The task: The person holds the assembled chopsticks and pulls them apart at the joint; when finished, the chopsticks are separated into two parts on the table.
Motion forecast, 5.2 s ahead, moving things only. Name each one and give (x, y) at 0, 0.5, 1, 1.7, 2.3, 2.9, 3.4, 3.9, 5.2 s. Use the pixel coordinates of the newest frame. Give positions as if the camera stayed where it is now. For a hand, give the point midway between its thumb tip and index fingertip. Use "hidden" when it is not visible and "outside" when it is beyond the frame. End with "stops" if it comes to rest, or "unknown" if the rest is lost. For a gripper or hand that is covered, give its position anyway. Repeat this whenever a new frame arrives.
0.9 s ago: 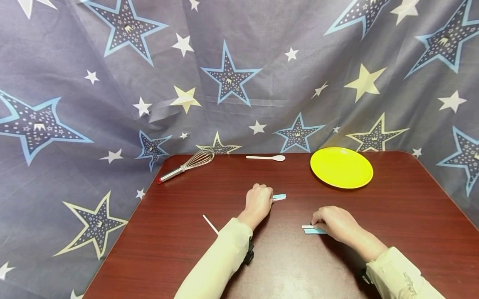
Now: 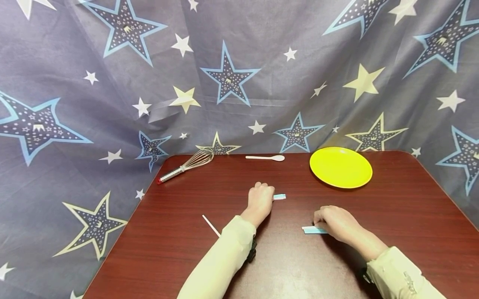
white chopstick tip half: (211, 225) (211, 225) (211, 225) (211, 225) (213, 229) (214, 234) (218, 234) (224, 235) (276, 226)
white chopstick handle half: hidden hidden hidden (228, 247) (228, 247) (227, 245) (234, 240) (242, 232) (283, 225)
left hand: (266, 197) (265, 197) (263, 207) (239, 218) (213, 226) (207, 230) (210, 231) (214, 232) (275, 226)
right hand: (312, 225) (311, 224) (307, 223) (306, 225) (306, 225) (305, 226) (303, 224) (302, 223) (281, 229)

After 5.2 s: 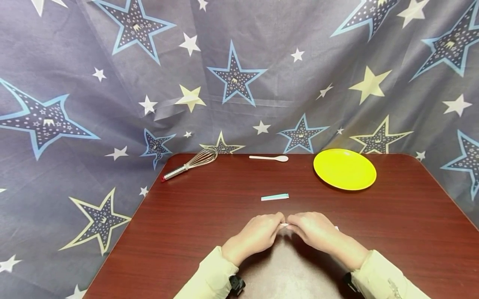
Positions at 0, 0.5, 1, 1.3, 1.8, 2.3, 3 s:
white chopstick tip half: (281, 225) (285, 223) (277, 212) (276, 204) (281, 201) stops
white chopstick handle half: (287, 225) (290, 222) (310, 212) (314, 211) (313, 221) (312, 226) (312, 227)
left hand: (279, 226) (282, 223) (269, 213) (268, 205) (269, 201) stops
right hand: (285, 229) (288, 224) (304, 215) (308, 211) (313, 221) stops

